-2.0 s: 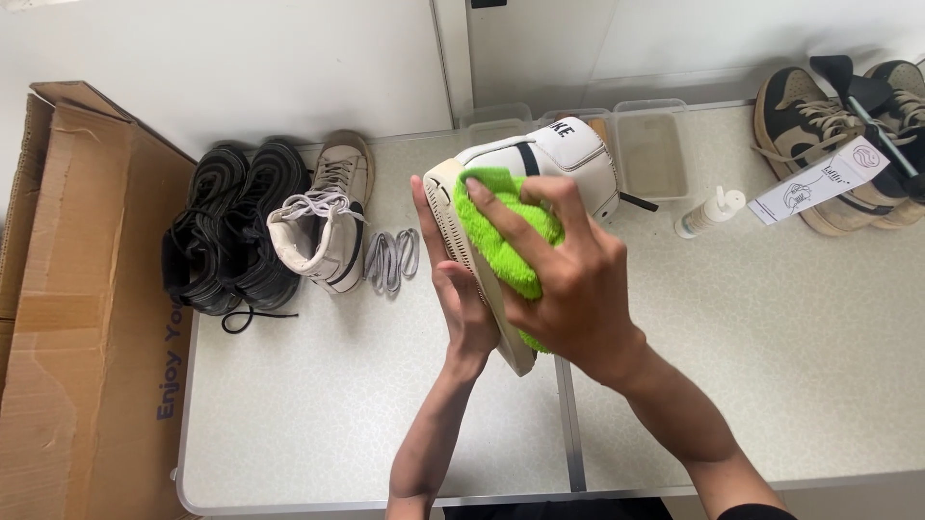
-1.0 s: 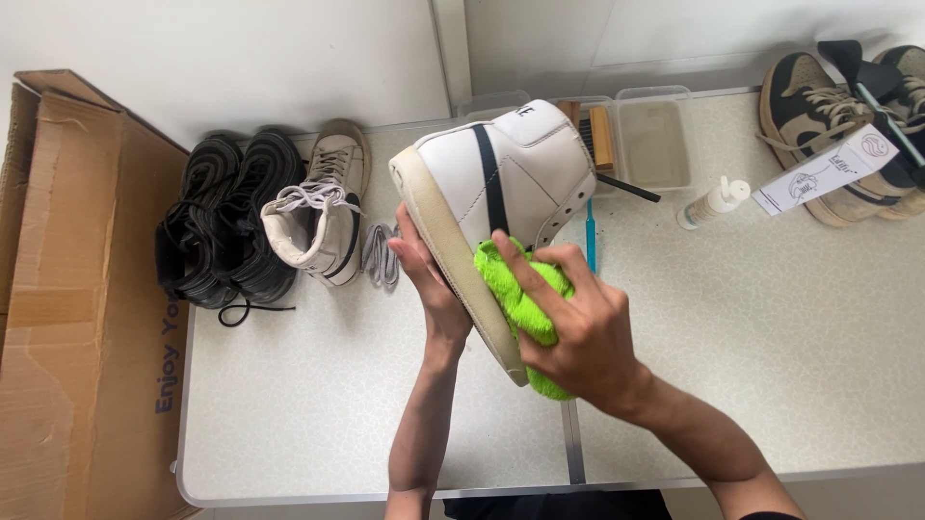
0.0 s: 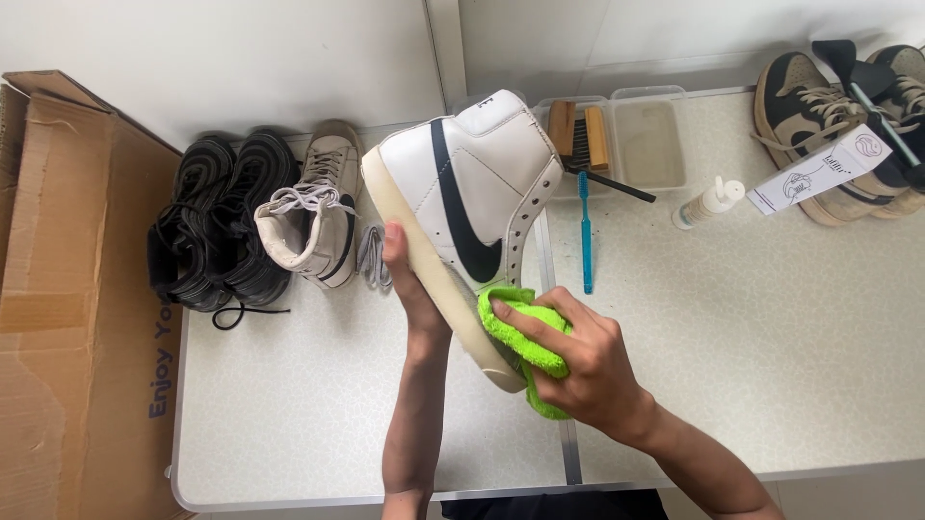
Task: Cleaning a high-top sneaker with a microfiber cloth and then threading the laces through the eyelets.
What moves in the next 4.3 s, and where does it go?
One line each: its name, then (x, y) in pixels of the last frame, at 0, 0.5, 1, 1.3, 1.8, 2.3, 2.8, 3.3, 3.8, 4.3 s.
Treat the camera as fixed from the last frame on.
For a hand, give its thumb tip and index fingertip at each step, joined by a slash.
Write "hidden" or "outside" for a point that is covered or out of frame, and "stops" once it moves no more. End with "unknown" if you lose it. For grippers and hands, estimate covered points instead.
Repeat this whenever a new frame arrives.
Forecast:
white high-top sneaker with dark swoosh: (462, 231) (482, 234) (481, 235) (482, 248) (481, 219) (479, 233) (450, 231) (465, 227) (455, 206) (450, 222)
green microfiber cloth: (528, 339) (512, 311) hidden hidden hidden (522, 168) (609, 332) (711, 323) (734, 324) (771, 331)
left hand: (393, 219)/(435, 172) (440, 226)/(428, 184) (446, 221)/(436, 187) (461, 229)/(454, 196) (480, 227)/(393, 188) (505, 232)/(418, 191) (388, 199)/(409, 167) (406, 199)/(455, 169) (429, 237)/(443, 197) (440, 281)/(418, 229)
right hand: (521, 341)/(493, 311) (513, 319)/(489, 291) (667, 235)/(597, 109) (592, 264)/(639, 132) (591, 139)/(641, 117) (545, 229)/(518, 174) (609, 310)/(575, 268) (715, 293)/(713, 254) (738, 288)/(740, 255) (692, 294)/(707, 249)

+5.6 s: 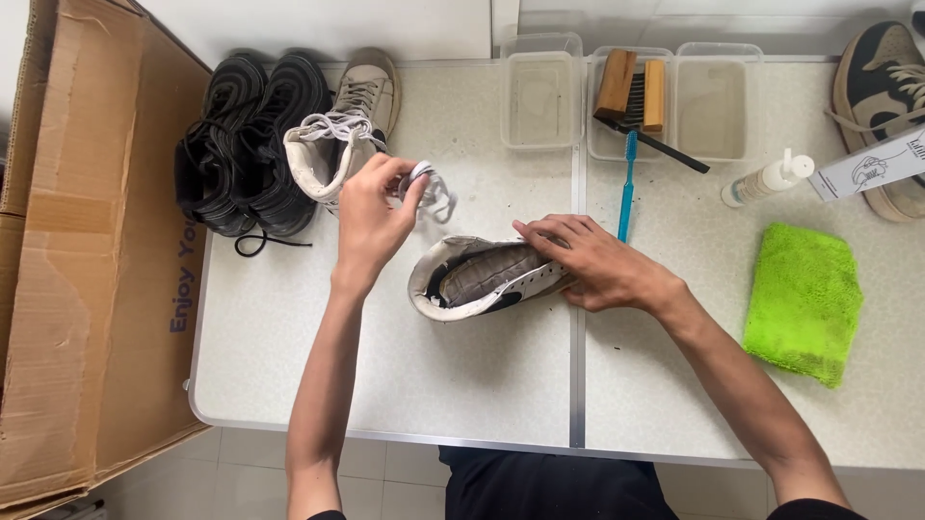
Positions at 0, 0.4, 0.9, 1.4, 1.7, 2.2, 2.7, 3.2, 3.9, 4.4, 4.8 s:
white high-top sneaker with dark swoosh: (488, 274) (512, 278) (512, 278) (512, 278) (536, 274) (521, 285) (531, 295) stops
light grey flat shoelace: (431, 194) (550, 211) (683, 347) (688, 394) (647, 373) (625, 365) (622, 366) stops
left hand: (424, 182)/(424, 172) (544, 203)/(550, 181) (637, 376)/(643, 356) (648, 426)/(636, 422) (544, 284)/(540, 231) (470, 273)/(471, 274) (522, 258)/(520, 238) (526, 247)/(527, 235) (527, 245)/(533, 235) (528, 237)/(533, 232) (526, 238)/(533, 229)
right hand: (575, 291)/(516, 237) (543, 250)/(564, 129) (778, 298)/(778, 285) (783, 268)/(795, 206) (669, 250)/(644, 232) (610, 254)/(607, 245) (556, 233)/(551, 226) (551, 234)/(545, 234) (541, 228)/(538, 226) (536, 237)/(546, 207) (543, 234)/(546, 202)

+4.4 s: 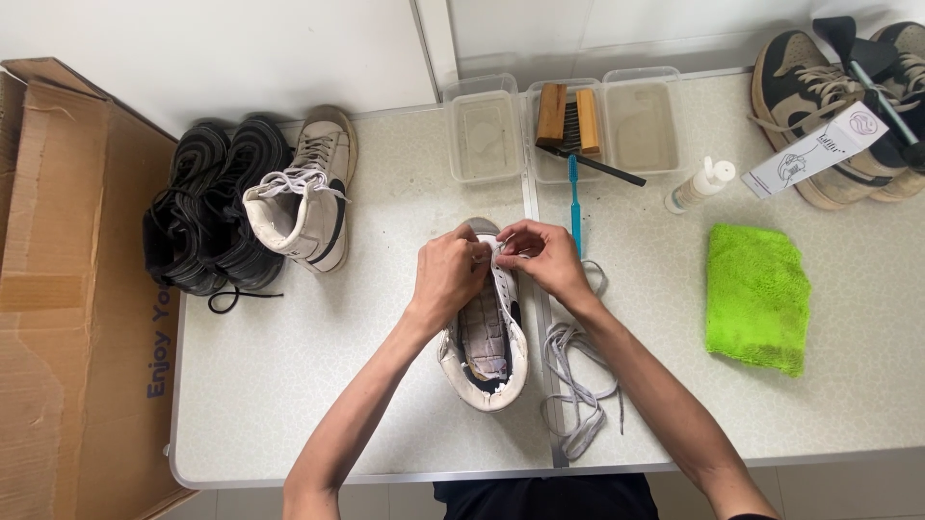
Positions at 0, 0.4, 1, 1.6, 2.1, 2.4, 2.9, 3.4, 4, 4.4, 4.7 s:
light grey flat shoelace: (581, 376) (577, 380) (576, 387) (575, 394) (572, 391) (572, 391) (572, 390) (572, 391) (568, 391) (570, 385) (421, 252)
left hand: (485, 265)/(490, 260) (484, 266)/(491, 257) (464, 259)/(474, 264) (463, 265)/(445, 257) (446, 270)/(444, 259) (445, 269)/(443, 258) (453, 267)/(445, 256) (458, 267)/(447, 255) (421, 204)/(413, 201) (438, 258)/(439, 263) (287, 190)/(319, 202)
right hand: (491, 265)/(497, 236) (497, 262)/(496, 231) (483, 272)/(473, 246) (467, 247)/(465, 245) (466, 260)/(464, 256) (463, 259)/(467, 259) (463, 260)/(461, 258) (461, 267)/(461, 259) stops

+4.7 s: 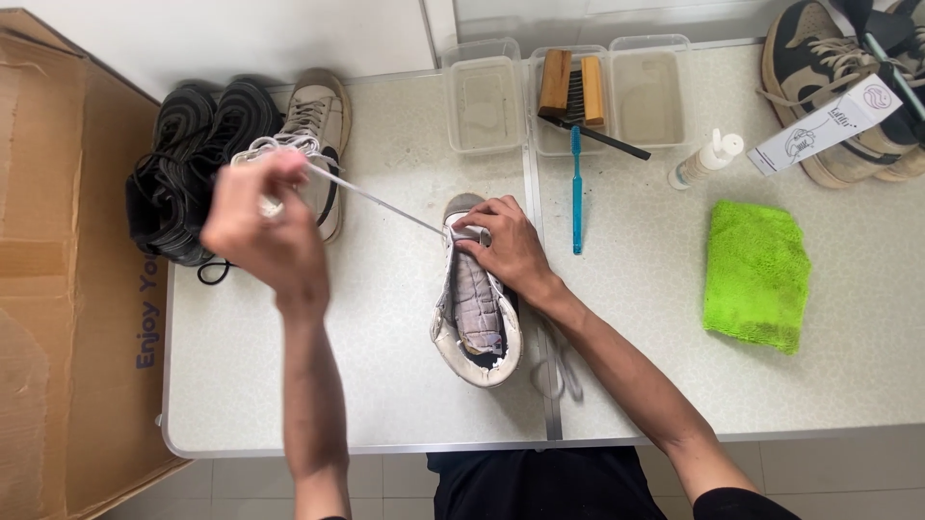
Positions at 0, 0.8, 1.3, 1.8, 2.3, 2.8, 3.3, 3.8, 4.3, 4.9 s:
white high-top sneaker with dark swoosh: (476, 295) (474, 304) (474, 304) (474, 304) (474, 304) (474, 304) (477, 302) (472, 301) (468, 313) (468, 313)
light grey flat shoelace: (419, 222) (433, 238) (436, 246) (502, 98) (482, 205) (528, 189) (468, 221) (442, 225) (488, 220) (431, 196)
left hand: (276, 153)/(311, 167) (203, 147)/(180, 108) outside (492, 110)/(484, 81) (476, 138)/(459, 131) (444, 229)/(448, 237) (437, 205)/(447, 223) (400, 165)/(413, 193) (513, 245)/(523, 179) (300, 149)/(335, 117)
right hand: (459, 245)/(458, 227) (547, 256)/(541, 239) (541, 214)/(540, 210) (487, 86)/(515, 35) (463, 212)/(452, 164) (651, 91)/(698, 93) (459, 287)/(457, 225) (452, 287)/(459, 221) (538, 181)/(531, 172) (495, 121)/(474, 90)

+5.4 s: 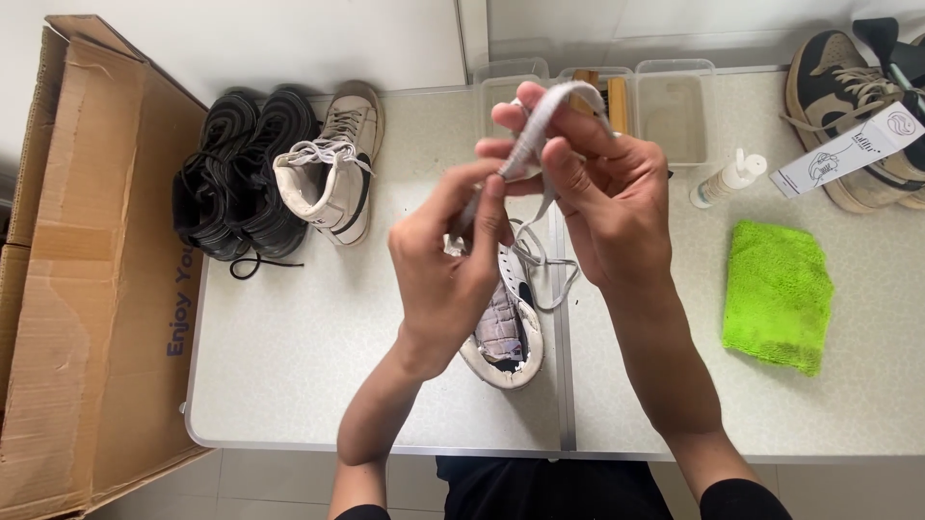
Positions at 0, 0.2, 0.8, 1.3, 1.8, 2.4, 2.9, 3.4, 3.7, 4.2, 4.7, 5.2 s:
light grey flat shoelace: (528, 181) (546, 195) (514, 238) (508, 220) (509, 226) (440, 174) (431, 157) (535, 195) (537, 201) (474, 195) (595, 164) (587, 157)
left hand: (500, 183)/(512, 174) (533, 214)/(537, 210) (501, 173)/(499, 148) (497, 173)/(498, 147) (488, 170)/(491, 156) (416, 50)/(414, 76) outside (540, 115)/(529, 107) (551, 121)/(537, 120) (462, 73)/(473, 83) (531, 260)/(525, 265) (530, 233)/(520, 231)
right hand: (554, 158)/(528, 93) (570, 136)/(547, 138) (504, 206)/(502, 175) (532, 192)/(517, 172) (547, 199)/(498, 187) (462, 236)/(453, 250) (502, 188)/(474, 192) (531, 212)/(504, 190) (472, 248)/(567, 114) (464, 243)/(456, 225) (744, 13)/(736, 17) (722, 13)/(702, 34)

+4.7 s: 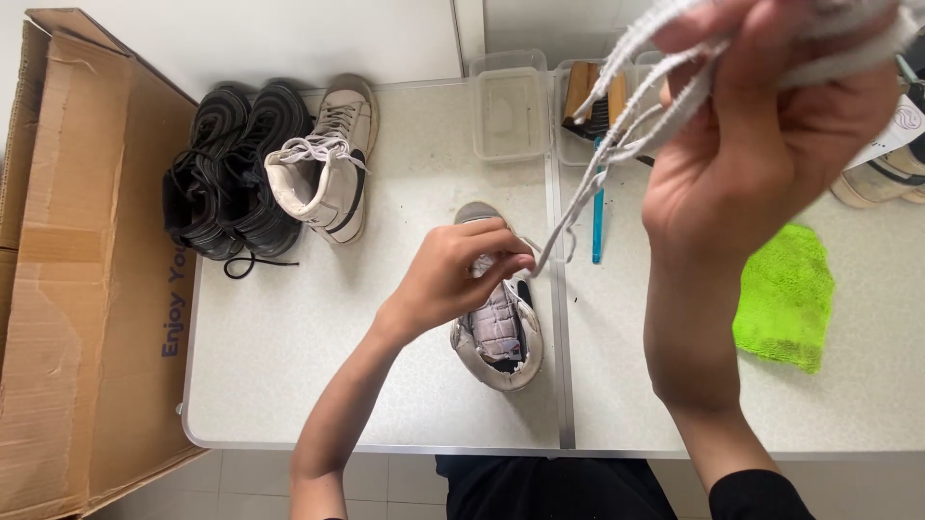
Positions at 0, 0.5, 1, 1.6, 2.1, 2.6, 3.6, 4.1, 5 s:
light grey flat shoelace: (600, 166) (591, 158) (608, 168) (485, 227) (553, 212) (590, 195) (564, 146) (538, 158) (508, 266)
left hand: (532, 262)/(526, 267) (531, 235)/(520, 232) (470, 188)/(487, 212) (456, 152)/(468, 194) (532, 125)/(544, 115) (505, 254)/(496, 254) (558, 82)/outside (536, 263)/outside (487, 278)/(475, 301)
right hand: (764, 8)/(754, 13) (738, 7)/(716, 30) (769, 26)/(736, 37) (454, 285)/(470, 268) (469, 267)/(477, 222) (595, 109)/(566, 170) outside (491, 193)/(590, 189) (544, 308)/(539, 287)

